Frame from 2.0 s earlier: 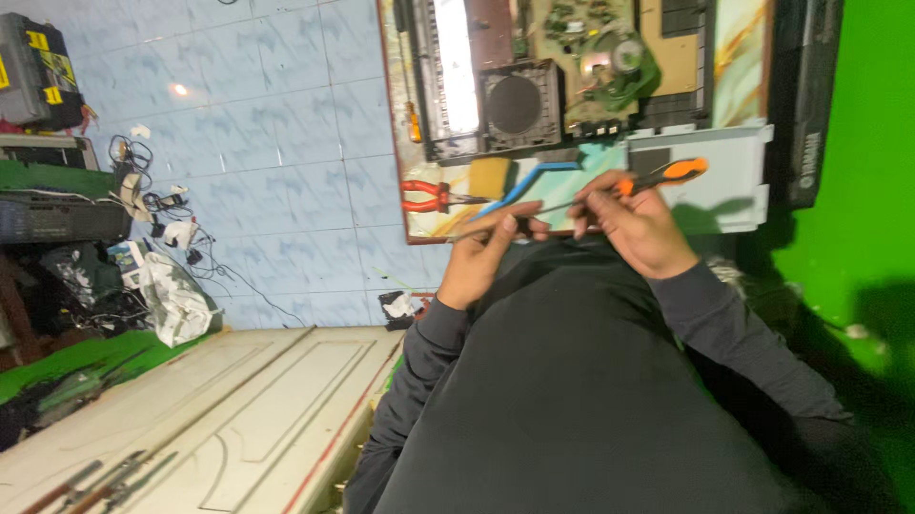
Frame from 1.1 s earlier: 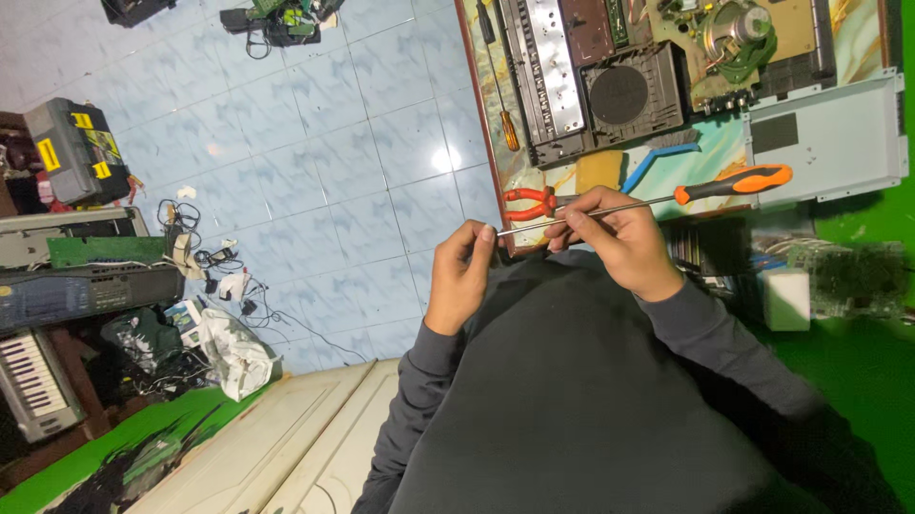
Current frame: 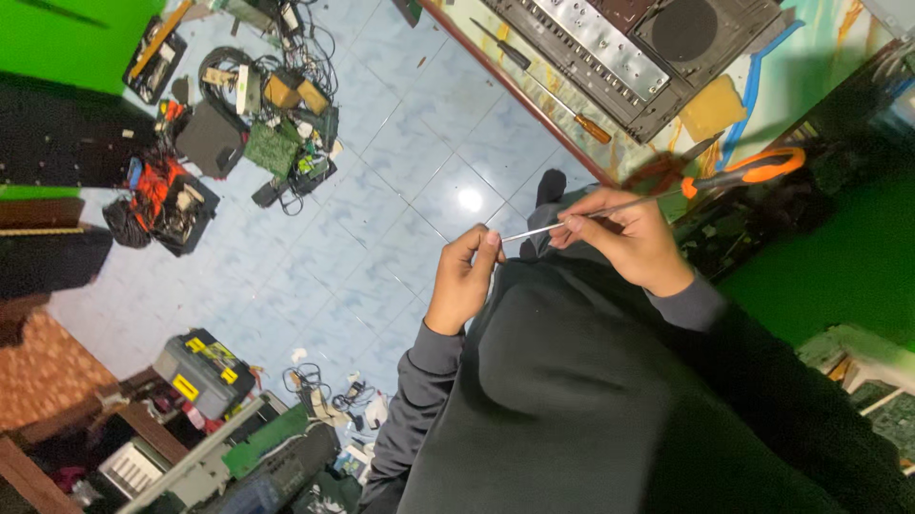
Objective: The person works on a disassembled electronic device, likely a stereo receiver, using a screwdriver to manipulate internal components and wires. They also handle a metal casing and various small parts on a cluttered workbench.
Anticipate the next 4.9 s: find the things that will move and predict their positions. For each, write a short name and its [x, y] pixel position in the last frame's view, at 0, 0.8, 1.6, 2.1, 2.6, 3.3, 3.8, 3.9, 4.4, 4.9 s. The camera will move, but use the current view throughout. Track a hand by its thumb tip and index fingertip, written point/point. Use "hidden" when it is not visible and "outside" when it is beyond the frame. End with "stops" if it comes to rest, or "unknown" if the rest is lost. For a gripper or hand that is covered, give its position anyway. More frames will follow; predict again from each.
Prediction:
long screwdriver with orange and black handle: [658, 196] [648, 112] [664, 131] [697, 117] [682, 114] [669, 120] stops
left hand: [497, 234]/[498, 254] [488, 93]/[483, 107] [573, 22]/[579, 17] [618, 5]/outside outside outside/[651, 2] outside outside outside [605, 68]/[612, 47]
right hand: [572, 223]/[567, 219] [542, 107]/[538, 101] [615, 66]/[616, 60] [660, 45]/[659, 43] [659, 54]/[658, 52] [636, 66]/[640, 64] stops

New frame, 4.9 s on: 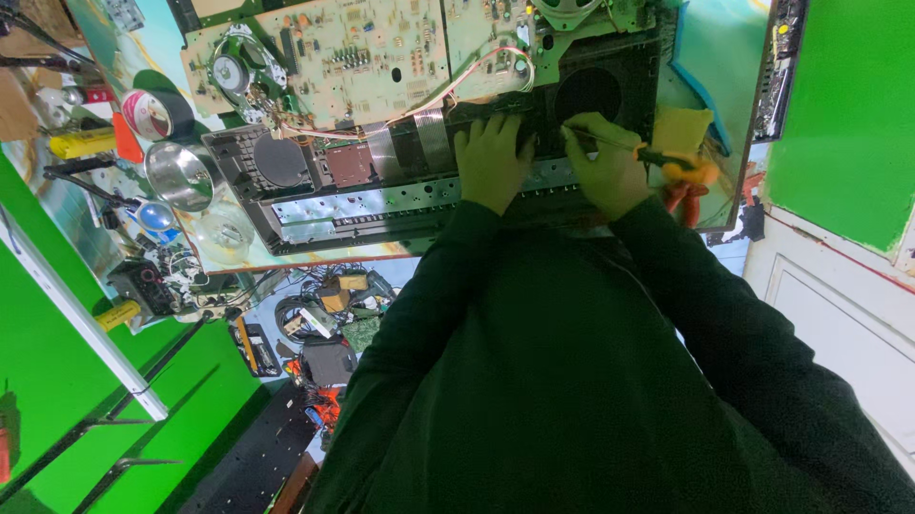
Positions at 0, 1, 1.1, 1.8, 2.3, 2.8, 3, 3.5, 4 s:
long screwdriver with orange and black handle: [640, 153] [609, 156] [599, 144] [587, 154] [577, 152] [566, 132] [568, 130] [565, 118] [565, 100]
left hand: [530, 138]/[517, 117] [540, 121]/[526, 111] [539, 125]/[530, 108] [580, 152]/[591, 122] [575, 154]/[576, 132] [554, 143]/[564, 110] [565, 134]/[562, 103] [567, 130]/[573, 105] [564, 111]/[550, 88]
right hand: [565, 136]/[567, 122] [559, 131]/[560, 126] [559, 138]/[559, 127] [554, 157]/[546, 123] [581, 160]/[589, 117] [569, 139]/[588, 112] [568, 136]/[588, 112] [581, 120]/[576, 92] [580, 114]/[584, 82]

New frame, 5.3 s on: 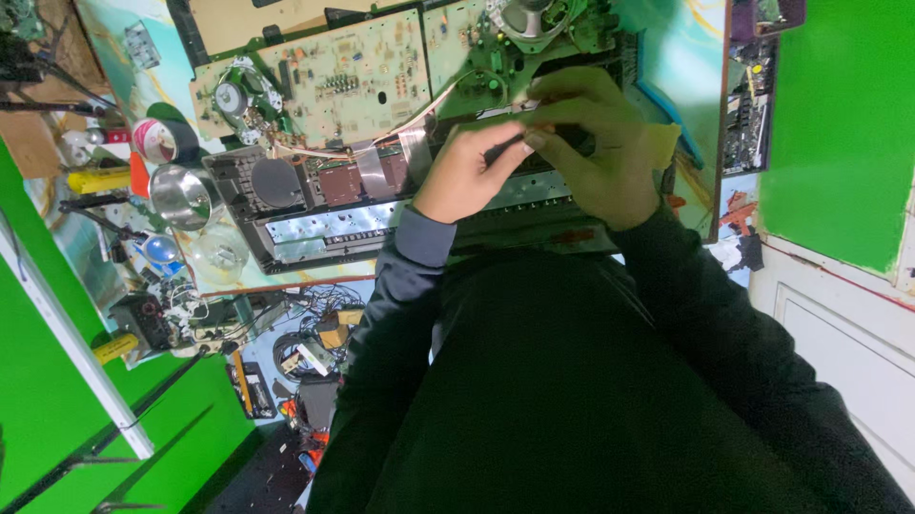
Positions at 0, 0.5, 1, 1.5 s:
right hand: [531, 135]/[526, 115] [509, 158]/[519, 123] [529, 157]/[521, 127] [537, 137]/[534, 111]

